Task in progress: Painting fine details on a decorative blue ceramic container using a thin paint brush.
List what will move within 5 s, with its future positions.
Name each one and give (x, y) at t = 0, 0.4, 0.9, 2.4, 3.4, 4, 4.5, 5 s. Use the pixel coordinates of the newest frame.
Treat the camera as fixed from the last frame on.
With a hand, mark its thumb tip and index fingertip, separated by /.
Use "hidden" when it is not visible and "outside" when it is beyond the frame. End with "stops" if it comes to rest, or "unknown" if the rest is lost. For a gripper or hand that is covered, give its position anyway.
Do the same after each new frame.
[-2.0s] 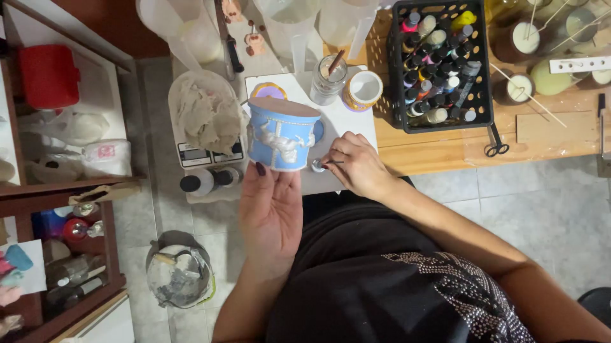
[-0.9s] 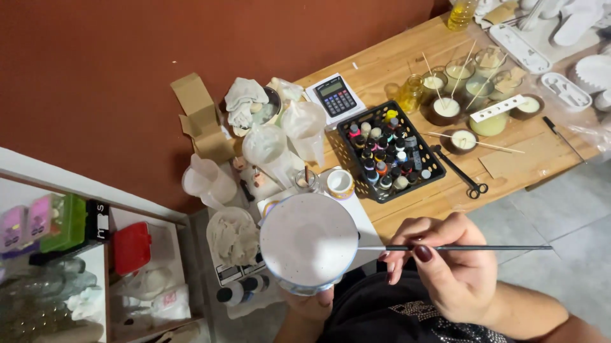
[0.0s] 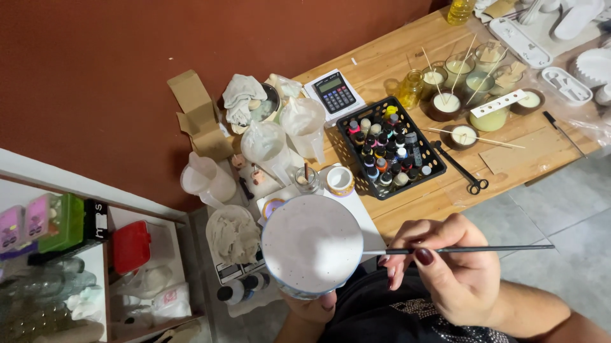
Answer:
blue ceramic carousel container: (312, 247) (311, 244) (330, 217) (340, 226) stops
thin black paint brush: (458, 250) (458, 248) (462, 278) (445, 310) (452, 305) (453, 304) (453, 304) (459, 302)
left hand: (328, 295)/(304, 257) outside/(303, 289) (314, 261)/(318, 220) (322, 273)/(327, 236) (321, 272)/(325, 236) (323, 273)/(327, 241) (320, 275)/(326, 239) (319, 272)/(323, 236)
right hand: (428, 253)/(427, 244) (429, 253)/(429, 244) (434, 272)/(428, 261) (418, 293)/(413, 282) (425, 286)/(421, 277) (425, 284)/(420, 276) (424, 284)/(418, 275) (438, 288)/(427, 278)

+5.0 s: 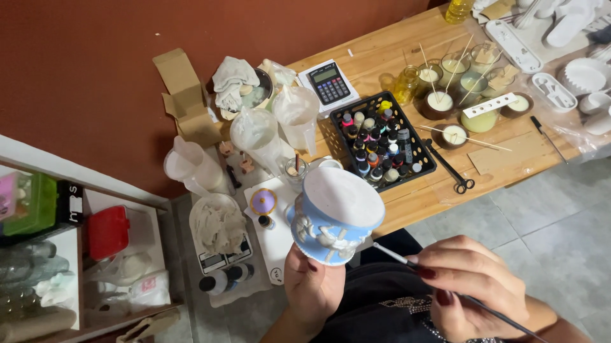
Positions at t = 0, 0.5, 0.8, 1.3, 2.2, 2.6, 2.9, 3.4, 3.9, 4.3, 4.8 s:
thin black paint brush: (458, 293) (448, 285) (450, 286) (451, 287) (461, 290) (462, 291) (465, 289) (464, 291) (463, 291) (456, 288) (449, 294)
right hand: (438, 279)/(428, 269) (426, 266)/(417, 256) (426, 267)/(416, 256) (425, 268)/(414, 258) (430, 273)/(416, 258) (430, 274)/(415, 259) (432, 277)/(419, 261) (432, 276)/(416, 261) (431, 277)/(417, 262) (428, 272)/(416, 259) (424, 275)/(411, 263)

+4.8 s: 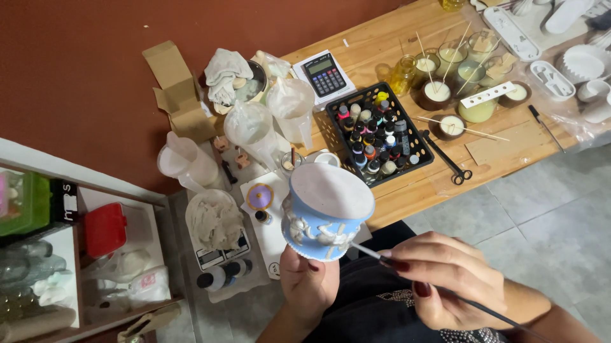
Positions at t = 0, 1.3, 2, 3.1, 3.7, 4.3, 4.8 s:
thin black paint brush: (449, 292) (421, 276) (440, 278) (449, 276) (450, 278) (446, 275) (436, 284)
left hand: (316, 263)/(313, 218) (312, 248)/(310, 208) (322, 255)/(315, 217) (328, 254)/(321, 217) (328, 255)/(323, 221) (329, 255)/(323, 221) (326, 249)/(327, 218)
right hand: (423, 272)/(411, 260) (399, 258)/(399, 254) (408, 259)/(406, 251) (413, 258)/(408, 252) (414, 257)/(412, 246) (412, 256)/(412, 247) (398, 265)/(398, 256)

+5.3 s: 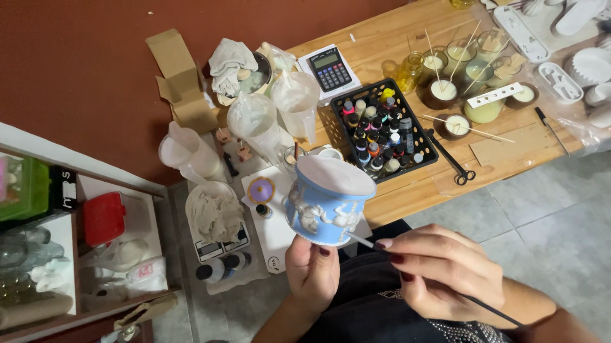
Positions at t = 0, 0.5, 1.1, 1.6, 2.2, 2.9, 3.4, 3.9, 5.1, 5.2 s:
blue ceramic carousel container: (329, 201) (289, 202) (258, 202) (287, 196) (293, 196) (292, 196) (293, 200) (315, 204) (322, 200) (322, 200)
thin black paint brush: (439, 281) (359, 208) (317, 226) (357, 211) (353, 214) (353, 214) (400, 179) (416, 283) stops
left hand: (326, 244)/(329, 212) (289, 245)/(284, 216) (262, 245)/(259, 222) (284, 234)/(285, 212) (290, 232)/(292, 211) (288, 233)/(292, 212) (291, 234)/(291, 209) (312, 242)/(323, 217) (318, 242)/(327, 219) (318, 242)/(328, 219)
right hand: (406, 267)/(405, 257) (350, 213)/(348, 212) (310, 231)/(311, 228) (351, 215)/(349, 212) (346, 219)/(344, 211) (347, 220)/(346, 214) (400, 182)/(394, 178) (381, 262)/(377, 252) (378, 264)/(372, 254) (378, 265)/(372, 255)

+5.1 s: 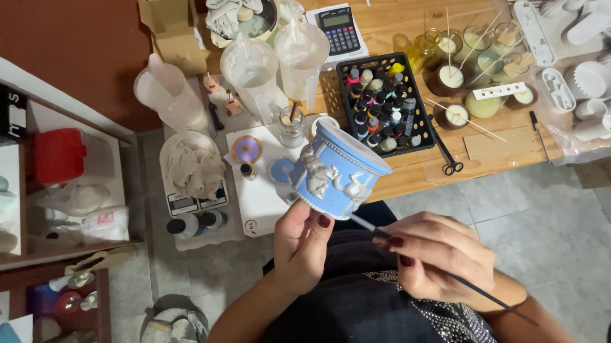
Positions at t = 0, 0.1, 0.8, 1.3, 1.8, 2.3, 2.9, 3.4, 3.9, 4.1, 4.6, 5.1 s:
blue ceramic carousel container: (338, 172) (338, 173) (339, 173) (337, 173) (326, 171) (299, 173) (302, 170) (314, 177) (318, 188) (321, 191) stops
thin black paint brush: (443, 270) (444, 271) (446, 268) (456, 264) (483, 227) (342, 188) (361, 180) (481, 242) (456, 255) (456, 253) (459, 258) (457, 262)
left hand: (329, 216)/(340, 193) (329, 216)/(341, 193) (330, 217)/(344, 194) (330, 216)/(344, 194) (320, 213)/(330, 195) (284, 204)/(294, 188) (304, 204)/(308, 183) (313, 217)/(321, 201) (322, 232)/(326, 223) (326, 238)/(331, 231) (328, 239)/(330, 239) (327, 239)/(331, 237)
right hand: (400, 246)/(396, 235) (399, 247)/(396, 236) (405, 244)/(402, 234) (413, 239)/(411, 228) (447, 218)/(441, 206) (336, 194)/(340, 194) (355, 186)/(355, 183) (427, 219)/(420, 210) (401, 238)/(404, 224) (403, 238)/(406, 222) (404, 238)/(405, 225) (401, 240)/(402, 227)

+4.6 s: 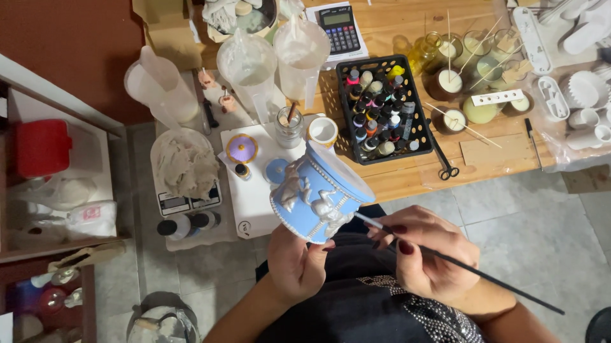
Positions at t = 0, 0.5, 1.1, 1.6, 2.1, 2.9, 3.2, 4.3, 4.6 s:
blue ceramic carousel container: (320, 193) (321, 194) (321, 195) (319, 194) (318, 192) (320, 187) (303, 183) stops
thin black paint brush: (458, 263) (457, 267) (455, 271) (459, 265) (456, 261) (452, 264) (445, 217) hidden hidden
left hand: (324, 239)/(327, 239) (324, 239)/(327, 237) (326, 239)/(329, 238) (321, 240)/(327, 230) (319, 238)/(324, 223) (311, 235)/(315, 214) (297, 230)/(294, 201) (298, 231)/(299, 202) (299, 229)/(302, 203)
right hand: (403, 241)/(404, 228) (400, 243)/(402, 230) (398, 245)/(403, 234) (403, 240)/(405, 228) (400, 238)/(401, 228) (394, 236)/(401, 225) (405, 211)/(402, 205) (330, 195)/(328, 176) (336, 193)/(332, 178)

